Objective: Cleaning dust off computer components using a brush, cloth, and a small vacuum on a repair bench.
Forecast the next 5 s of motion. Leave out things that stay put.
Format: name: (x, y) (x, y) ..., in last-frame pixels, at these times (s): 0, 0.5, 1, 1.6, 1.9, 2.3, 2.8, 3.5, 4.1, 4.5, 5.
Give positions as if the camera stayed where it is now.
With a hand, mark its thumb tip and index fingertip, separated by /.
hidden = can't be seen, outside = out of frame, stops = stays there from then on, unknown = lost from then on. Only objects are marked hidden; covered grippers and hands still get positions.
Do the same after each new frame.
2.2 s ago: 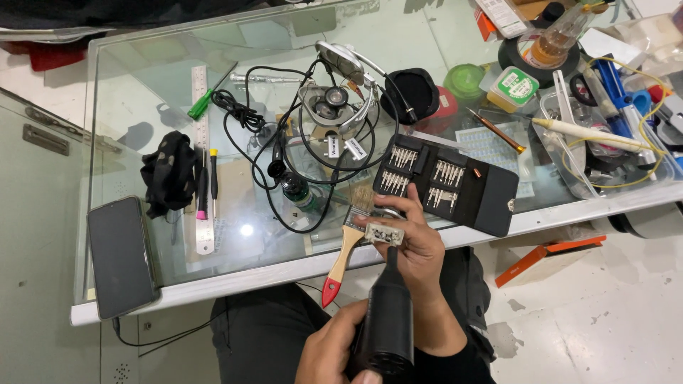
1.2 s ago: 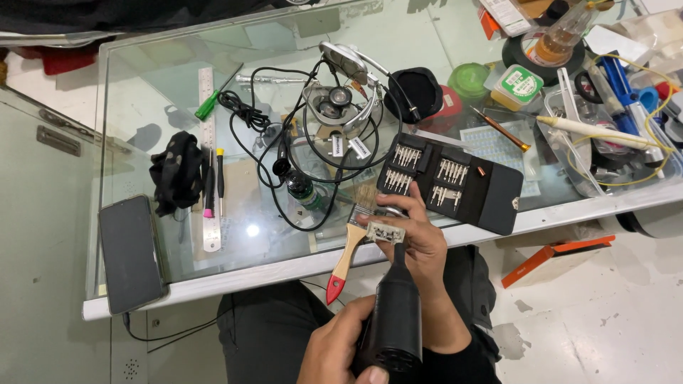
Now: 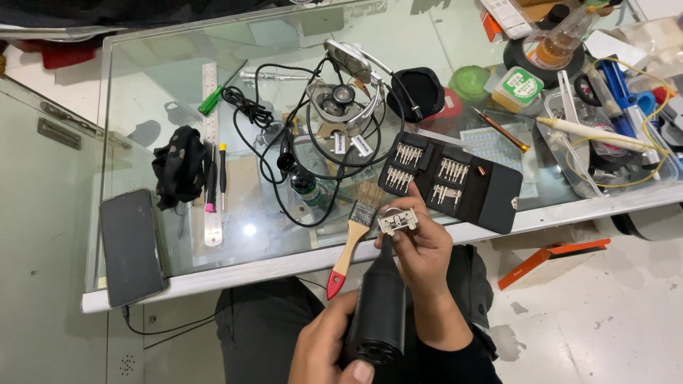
black handheld mini vacuum blower: (380, 309) (397, 318) (404, 315) (413, 307) (430, 312) (443, 337) (444, 336) (429, 329) (409, 302) (371, 287) (349, 279)
black and chrome headphone hinge with white bracket: (396, 220) (417, 217) (439, 233) (440, 237) (435, 246) (428, 271) (426, 268) (429, 260) (419, 236) (382, 217) (368, 231)
left hand: (368, 351)/(379, 295) (387, 355)/(390, 299) (384, 346)/(413, 305) (391, 337)/(422, 297) (416, 353)/(423, 286) (431, 377)/(427, 312) (425, 374)/(427, 308) (407, 366)/(412, 304) (388, 336)/(394, 284) (350, 328)/(369, 271) (332, 311)/(344, 264)
right hand: (393, 228)/(383, 225) (429, 219)/(411, 222) (453, 214)/(439, 236) (476, 223)/(438, 222) (469, 234)/(426, 237) (468, 251)/(413, 260) (466, 246)/(412, 261) (468, 244)/(413, 256) (447, 224)/(387, 224) (416, 190)/(368, 166) (377, 187)/(340, 210)

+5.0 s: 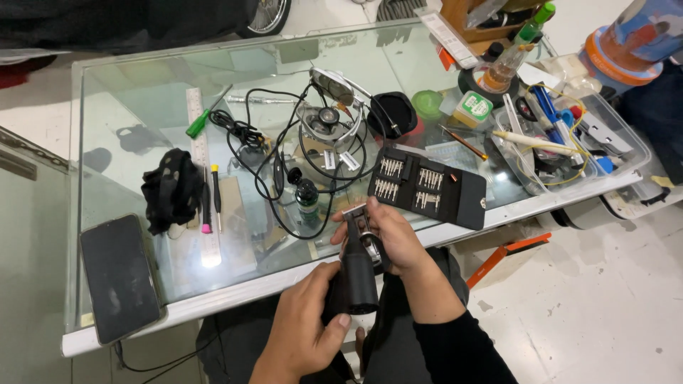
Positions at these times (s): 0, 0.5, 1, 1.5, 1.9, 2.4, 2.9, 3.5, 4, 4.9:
black handheld mini vacuum blower: (357, 277) (346, 270) (345, 268) (329, 284) (346, 278) (333, 288) (330, 299) (369, 296) (362, 289) (343, 291)
black and chrome headphone hinge with white bracket: (365, 235) (352, 229) (356, 228) (360, 237) (361, 234) (354, 233) (361, 224) (379, 228) (376, 228) (360, 228)
left hand: (349, 306)/(348, 266) (340, 301)/(336, 256) (338, 303)/(332, 258) (338, 306)/(333, 276) (350, 305)/(347, 269) (344, 312)/(336, 277) (347, 321)/(336, 287) (371, 325)/(367, 297) (367, 312)/(364, 278) (349, 314)/(347, 289)
right hand: (371, 194)/(336, 219) (355, 195)/(325, 222) (359, 194)/(325, 220) (365, 195)/(329, 213) (364, 203)/(328, 215) (352, 235)/(346, 204) (368, 238)/(355, 201) (396, 196)/(364, 186) (392, 196)/(361, 190) (363, 212)/(344, 189)

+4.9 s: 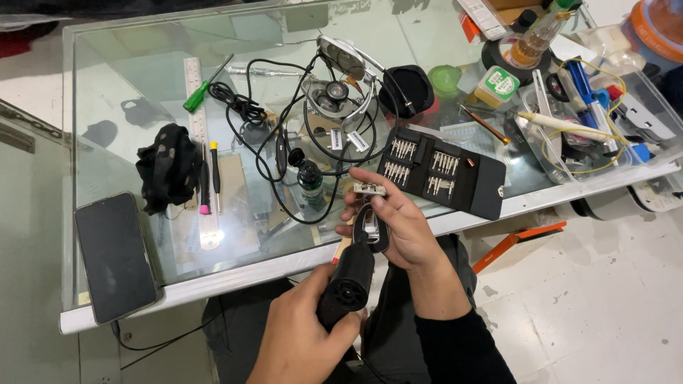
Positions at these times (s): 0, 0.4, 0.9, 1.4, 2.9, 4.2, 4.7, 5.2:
black handheld mini vacuum blower: (349, 283) (354, 284) (351, 283) (327, 342) (249, 336) (297, 340) (356, 293) (344, 271)
black and chrome headphone hinge with white bracket: (369, 217) (374, 218) (371, 211) (358, 236) (192, 245) stops
small white plastic plate with label: (357, 141) (357, 141) (357, 141) (357, 141) (357, 141) (386, 231) (377, 217) (371, 220)
left hand: (355, 307)/(353, 280) (368, 306)/(361, 277) (337, 319)/(358, 276) outside/(346, 303) (281, 356)/(278, 355) (299, 363)/(312, 343) (378, 314)/(359, 294) (361, 293)/(346, 281)
right hand: (373, 199)/(352, 173) (366, 205)/(353, 183) (368, 200)/(356, 181) (352, 218)/(343, 200) (277, 214)/(284, 224) (391, 228)/(369, 216) (384, 213)/(375, 201) (377, 214)/(365, 205)

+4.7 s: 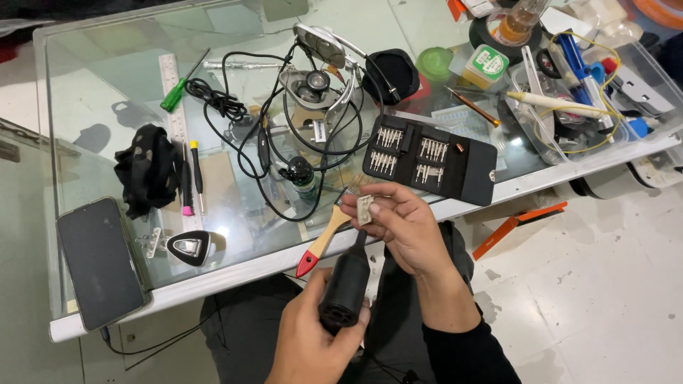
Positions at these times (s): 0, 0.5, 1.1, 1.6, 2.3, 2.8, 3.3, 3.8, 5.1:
black handheld mini vacuum blower: (346, 288) (333, 266) (334, 273) (330, 286) (334, 282) (277, 277) (248, 241) (231, 239) (231, 239)
wooden paintbrush with red handle tip: (334, 225) (334, 225) (334, 225) (334, 225) (334, 225) (334, 225) (334, 225) (341, 217) (361, 231)
small white plastic plate with label: (365, 209) (359, 212) (354, 212) (356, 219) (357, 219) (361, 212) (370, 201) (399, 188) (370, 171)
left hand: (368, 307)/(350, 289) (350, 287)/(335, 275) (327, 301)/(354, 296) (316, 312)/(348, 292) (320, 313)/(348, 277) (281, 309)/(273, 270) (261, 268)/(230, 228) (340, 251)/(330, 220) (371, 223)/(374, 189)
right hand: (371, 205)/(363, 193) (364, 206)/(353, 197) (359, 207)/(347, 195) (359, 209)/(352, 206) (389, 192)/(349, 202) (397, 187)/(357, 192) (413, 183)/(369, 181) (411, 193)/(404, 169) (385, 172)/(367, 155)

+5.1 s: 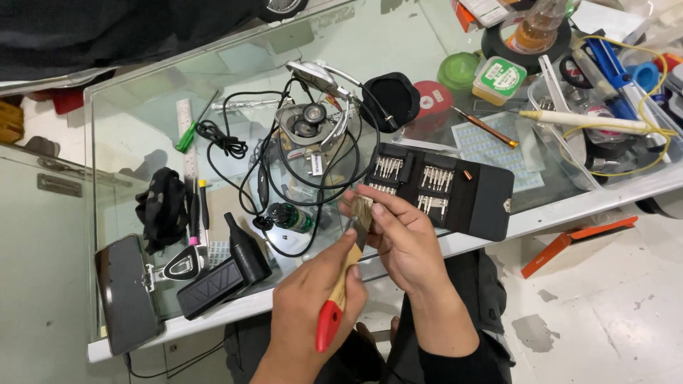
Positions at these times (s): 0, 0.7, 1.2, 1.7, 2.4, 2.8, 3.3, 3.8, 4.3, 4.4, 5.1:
wooden paintbrush with red handle tip: (344, 275) (324, 281) (316, 282) (306, 279) (308, 280) (324, 287) (324, 286) (317, 293) (308, 298) (313, 292) (311, 262)
small white plastic plate with label: (363, 205) (356, 216) (355, 217) (351, 223) (345, 231) (345, 227) (343, 233) (341, 236) (354, 216) (354, 216) (349, 222)
left hand: (349, 269)/(351, 234) (334, 265)/(344, 247) (322, 268)/(336, 259) (321, 265)/(328, 252) (326, 264)/(325, 261) (330, 272)/(335, 270) (328, 278)/(333, 281) (330, 279)/(334, 281) (313, 288)/(323, 279) (320, 279)/(329, 271) (329, 252)/(334, 246)
right hand: (375, 207)/(360, 188) (368, 211)/(350, 199) (360, 212)/(353, 211) (359, 210)/(349, 203) (352, 217)/(342, 209) (350, 220)/(338, 212) (350, 222)/(337, 213) (348, 224)/(334, 216) (372, 211)/(348, 200) (370, 218)/(345, 202) (352, 227)/(344, 198)

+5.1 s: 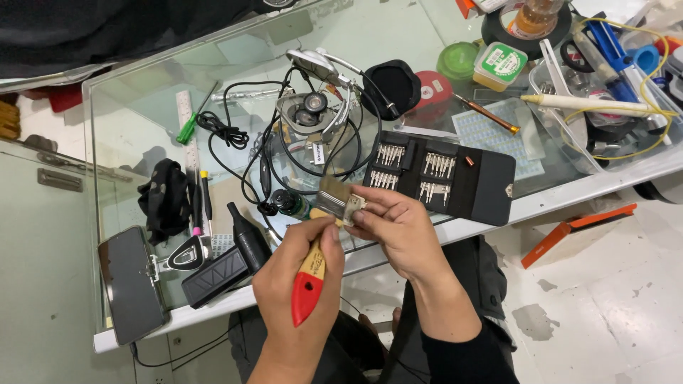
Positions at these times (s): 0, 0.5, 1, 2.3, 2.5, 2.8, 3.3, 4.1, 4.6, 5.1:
wooden paintbrush with red handle tip: (319, 245) (320, 285) (362, 274) (335, 267) (349, 273) (349, 272) outside outside (302, 367) (319, 370)
small white plastic plate with label: (353, 210) (395, 206) (397, 214) hidden hidden (412, 202) (324, 221) (184, 253) stops
left hand: (336, 235)/(341, 229) (327, 277)/(332, 265) (372, 259)/(376, 268) (350, 254)/(356, 257) (361, 274)/(359, 274) (357, 277)/(353, 283) (294, 378)/(304, 377) outside (305, 357)/(324, 369) (320, 359)/(339, 369)
right hand: (356, 215)/(348, 187) (405, 180)/(379, 188) (403, 179)/(371, 195) (380, 192)/(359, 214) (393, 187)/(373, 208) (402, 180)/(381, 205) (360, 225)/(350, 237) (163, 275)/(148, 269) (374, 216)/(369, 210) (326, 163)/(310, 156)

